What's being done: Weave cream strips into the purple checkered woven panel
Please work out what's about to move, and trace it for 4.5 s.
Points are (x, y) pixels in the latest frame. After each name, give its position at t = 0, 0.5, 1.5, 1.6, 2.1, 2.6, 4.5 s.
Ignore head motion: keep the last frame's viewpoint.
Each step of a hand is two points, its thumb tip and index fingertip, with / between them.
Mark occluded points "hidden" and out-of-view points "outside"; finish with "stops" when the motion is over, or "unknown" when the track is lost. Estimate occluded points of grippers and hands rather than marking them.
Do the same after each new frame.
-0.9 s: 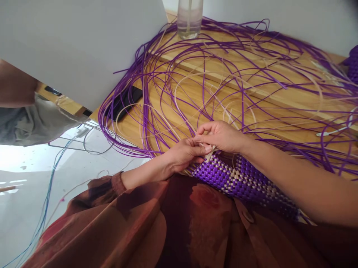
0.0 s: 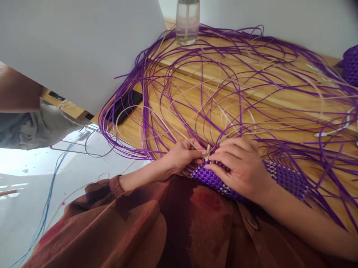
purple checkered woven panel: (241, 182) (255, 172) (256, 173) (256, 174) (257, 171) (238, 182) (242, 179)
long cream strip: (208, 153) (208, 157) (207, 160) (206, 160) (207, 160) (208, 158) (217, 136)
left hand: (211, 153)/(203, 153) (211, 152)/(202, 152) (214, 151)/(206, 156) (214, 152)/(206, 156) (214, 151)/(206, 156) (214, 150)/(207, 155) (194, 133)/(191, 140)
right hand: (209, 163)/(211, 160) (209, 163)/(212, 169) (206, 168)/(206, 171) (204, 167)/(205, 173) (203, 170)/(208, 175) (208, 140)/(215, 143) (252, 99)/(245, 113)

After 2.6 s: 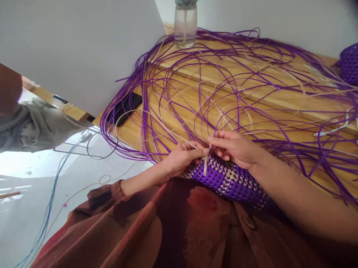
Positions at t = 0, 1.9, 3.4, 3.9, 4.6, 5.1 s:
purple checkered woven panel: (238, 182) (241, 179) (252, 170) stops
long cream strip: (206, 158) (216, 136) hidden hidden hidden hidden
left hand: (212, 150)/(206, 155) (192, 133)/(190, 140) (202, 78)/(184, 80) (198, 80)/(191, 85) (192, 79)/(186, 77) (194, 78)/(189, 80)
right hand: (206, 140)/(213, 143) (250, 99)/(244, 113) unknown

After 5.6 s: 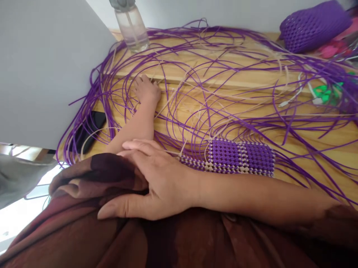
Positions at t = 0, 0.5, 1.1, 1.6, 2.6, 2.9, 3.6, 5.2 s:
purple checkered woven panel: (230, 158) (230, 158) (230, 158) (230, 158) (230, 158) (230, 158) (221, 168) (221, 165)
left hand: (157, 80)/(151, 85) (157, 81)/(152, 82) (153, 76)/(157, 83) (104, 111)/(101, 113) (139, 69)/(138, 64) (177, 116)/(165, 126) (202, 166)/(208, 159) (208, 161)/(202, 161)
right hand: (94, 226)/(118, 169) (93, 242)/(89, 176) (165, 212)/(156, 204) (186, 182)/(180, 184) (189, 166)/(186, 171) (215, 143)/(208, 155) (221, 156)/(218, 170) unknown

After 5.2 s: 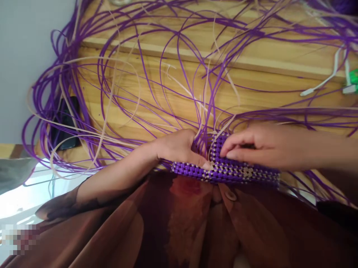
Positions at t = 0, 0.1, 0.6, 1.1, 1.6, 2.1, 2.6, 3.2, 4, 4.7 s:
purple checkered woven panel: (225, 165) (226, 169) (235, 171) (232, 168) (228, 169) (227, 172) (225, 171) (226, 176) stops
long cream strip: (234, 93) (234, 93) (235, 99) (237, 105) (239, 111) (237, 113) (262, 106) (270, 116) (283, 114) (289, 119)
left hand: (211, 166)/(204, 162) (208, 171)/(202, 164) (208, 169)/(201, 162) (210, 167)/(204, 162) (215, 166)/(204, 161) (212, 169)/(204, 161) (212, 172)/(204, 163) (215, 172)/(203, 166) (218, 174)/(203, 164) (214, 173)/(205, 166)

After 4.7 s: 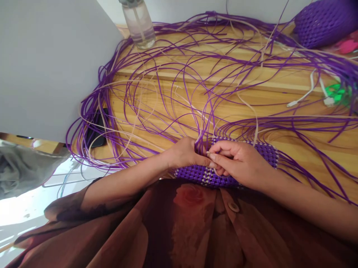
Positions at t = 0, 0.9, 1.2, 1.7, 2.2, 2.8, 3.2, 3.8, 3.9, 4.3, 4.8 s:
long cream strip: (255, 115) (257, 118) (256, 118) (256, 119) (255, 119) (257, 123) (266, 125) (264, 123) (264, 124) stops
right hand: (208, 155)/(209, 160) (210, 157)/(211, 160) (209, 155)/(212, 155) (212, 154)/(213, 156) (211, 153)/(212, 154) (214, 149)/(214, 156) (210, 149)/(208, 150) (215, 155)/(218, 157) (217, 157)/(221, 160) (210, 147)/(213, 148) (205, 145)/(207, 147)

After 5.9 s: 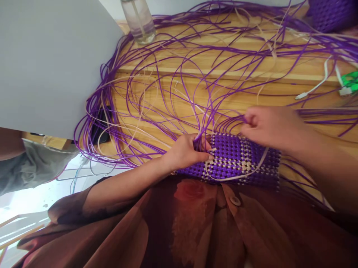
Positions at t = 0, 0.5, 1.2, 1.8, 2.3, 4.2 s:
purple checkered woven panel: (230, 160) (230, 159) (223, 164) (222, 164) (222, 161) (226, 160)
long cream strip: (263, 155) (268, 124) (270, 122) (269, 122) (269, 124) (271, 124)
left hand: (214, 158)/(208, 152) (213, 158)/(209, 152) (214, 160)/(209, 151) (214, 150)/(207, 150) stops

